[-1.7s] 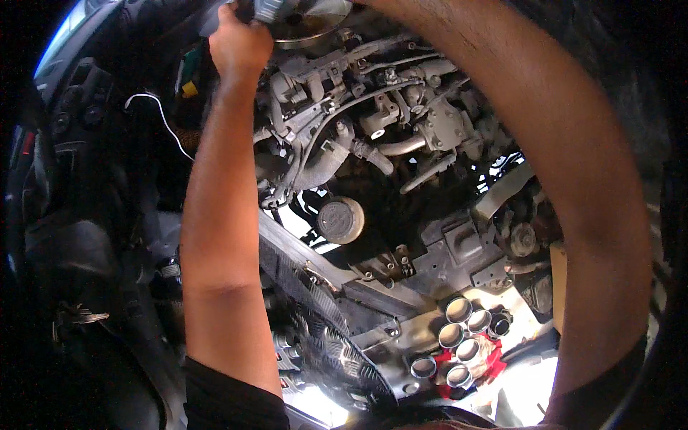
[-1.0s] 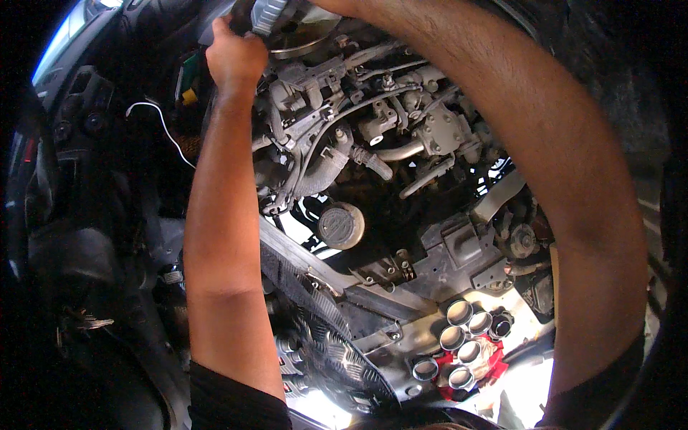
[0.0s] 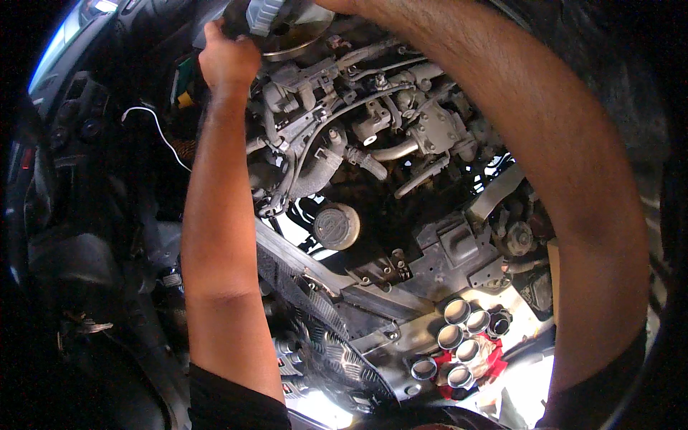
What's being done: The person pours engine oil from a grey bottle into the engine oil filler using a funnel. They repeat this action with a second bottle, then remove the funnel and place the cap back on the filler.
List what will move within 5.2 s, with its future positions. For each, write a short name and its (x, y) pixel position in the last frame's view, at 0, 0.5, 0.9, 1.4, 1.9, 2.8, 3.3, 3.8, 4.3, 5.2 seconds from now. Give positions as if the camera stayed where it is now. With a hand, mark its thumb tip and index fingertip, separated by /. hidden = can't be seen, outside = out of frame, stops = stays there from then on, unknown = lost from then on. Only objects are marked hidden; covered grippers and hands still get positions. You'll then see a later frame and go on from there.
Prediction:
metal funnel: (287, 32) (290, 34) (290, 39) (279, 35) (269, 24) (269, 27) (269, 27) (269, 29) (271, 26) (254, 48)
grey oil bottle: (269, 14) (277, 11) (279, 15) outside (288, 4) (272, 12) (271, 12) (271, 13) (252, 11) (345, 66)
left hand: (241, 37)/(220, 23) (242, 37)/(223, 24) (240, 38)/(222, 24) (242, 47)/(219, 34) (227, 34)/(209, 27) (231, 33)/(212, 27) (231, 33)/(211, 28) (232, 35)/(211, 26) (233, 36)/(209, 27) (253, 62)/(214, 47)
right hand: outside outside outside (347, 4)/outside outside outside outside outside outside (349, 17)/outside

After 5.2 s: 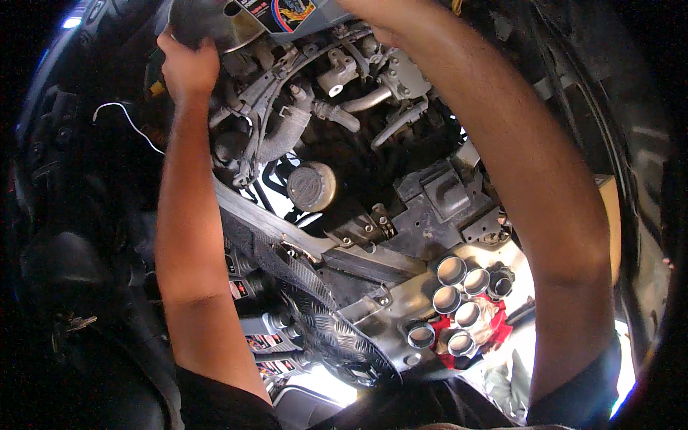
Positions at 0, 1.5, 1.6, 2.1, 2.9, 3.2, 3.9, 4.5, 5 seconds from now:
metal funnel: (210, 21) hidden hidden hidden hidden hidden hidden (232, 5) (232, 5)
grey oil bottle: (292, 15) (370, 296) (421, 330) outside outside hidden hidden hidden hidden
grey bottle cap: (420, 335) (420, 335) (420, 335) (420, 335) (420, 335) (411, 345) outside outside (569, 391)
left hand: (209, 34)/(170, 30) (381, 355)/(364, 338) (392, 360)/(373, 345) (447, 429)/(408, 412) (419, 324)/(400, 302) (412, 332)/(412, 316) outside outside/(515, 418) (555, 406)/(552, 405)
right hand: outside (509, 364)/(498, 325) (506, 394)/(501, 360) (478, 392)/(480, 370) (454, 416)/(458, 395) (469, 418)/(493, 385) (490, 423)/(511, 408) (498, 426)/(521, 406) (517, 416)/(542, 393)

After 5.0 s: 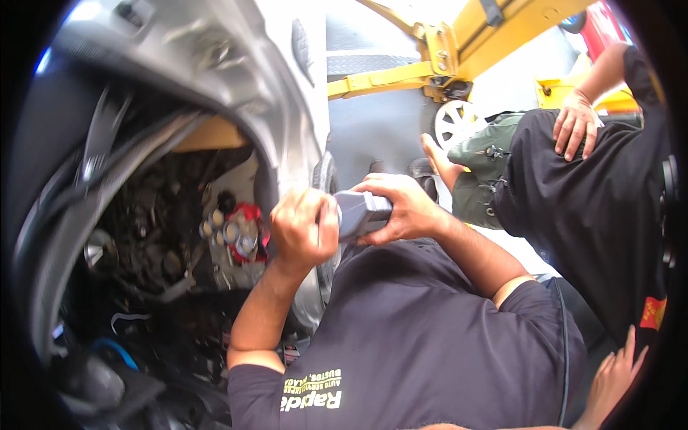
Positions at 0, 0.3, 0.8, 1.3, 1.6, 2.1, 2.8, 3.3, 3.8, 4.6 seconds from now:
grey oil bottle: (360, 215) (384, 111) (378, 72) (360, 52) (359, 56) (359, 64) hidden hidden hidden hidden
grey bottle cap: (309, 178) (332, 124) (356, 73) (357, 52) (358, 52) (357, 55) hidden hidden hidden hidden
left hand: (331, 199)/(328, 203) (351, 149)/(350, 137) (355, 109)/(338, 80) (347, 218)/(340, 213) (351, 206)/(343, 204) (321, 214)/(313, 203) (296, 329)/(290, 333) (291, 350)/(280, 360) (297, 367)/(298, 388) (288, 386)/(293, 380)
right hand: (364, 239)/(354, 195) (382, 176)/(359, 158) (375, 119)/(372, 112) (360, 82)/(369, 68) (356, 85)/(373, 73) (365, 165)/(363, 162) (341, 239)/(330, 231) (337, 241)/(323, 232) (246, 255)/(223, 235) (251, 271)/(244, 268)

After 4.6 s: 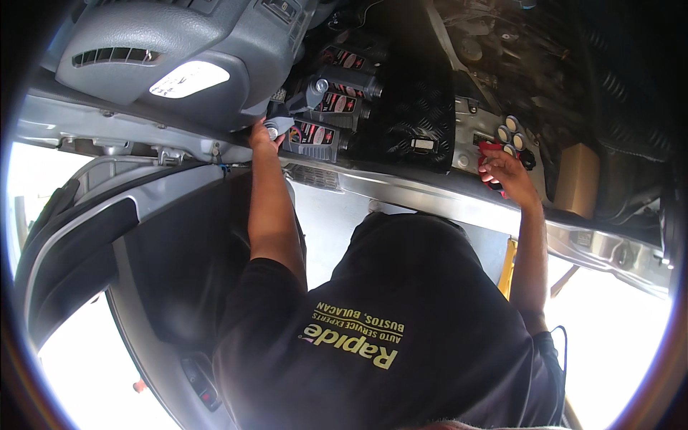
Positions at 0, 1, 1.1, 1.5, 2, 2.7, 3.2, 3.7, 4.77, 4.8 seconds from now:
grey oil bottle: (277, 120) (512, 173) (522, 186) (512, 198) (508, 194) (509, 202) (506, 205) (511, 199) stops
left hand: (261, 112)/(264, 118) (478, 183)/(484, 148) (502, 188)/(496, 162) (503, 186)/(494, 175) (489, 175)/(499, 166) (493, 178)/(492, 173) (493, 184)/(494, 181) (487, 197)/(487, 188) (472, 169)/(468, 166) (473, 168)/(470, 165)
right hand: (487, 167)/(483, 154) (471, 200)/(483, 154) (473, 209)/(485, 169) (469, 217)/(485, 185) (473, 211)/(487, 174) (470, 215)/(481, 175) (467, 217)/(474, 176) (466, 213)/(478, 170) stops

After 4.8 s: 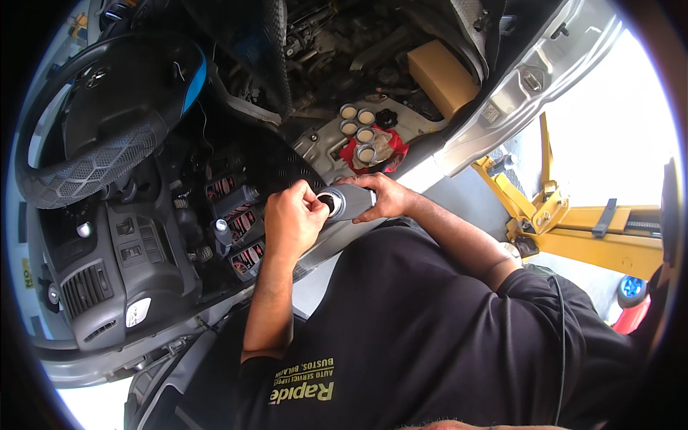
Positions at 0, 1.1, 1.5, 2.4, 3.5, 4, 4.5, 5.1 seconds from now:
grey oil bottle: (347, 201) (351, 200) (423, 177) (454, 139) (442, 133) (434, 148) (414, 155) (400, 71)
left hand: (318, 201)/(313, 203) (278, 190)/(275, 170) (372, 179)/(370, 163) (387, 169)/(376, 165) (385, 169)/(380, 168) (390, 173)/(387, 166) (310, 171)/(301, 166) (248, 74)/(234, 68)
right hand: (359, 224)/(336, 189) (359, 217)/(351, 179) (423, 203)/(420, 175) (455, 163)/(452, 133) (448, 157)/(440, 122) (437, 173)/(435, 134) (409, 181)/(426, 142) (393, 96)/(406, 73)

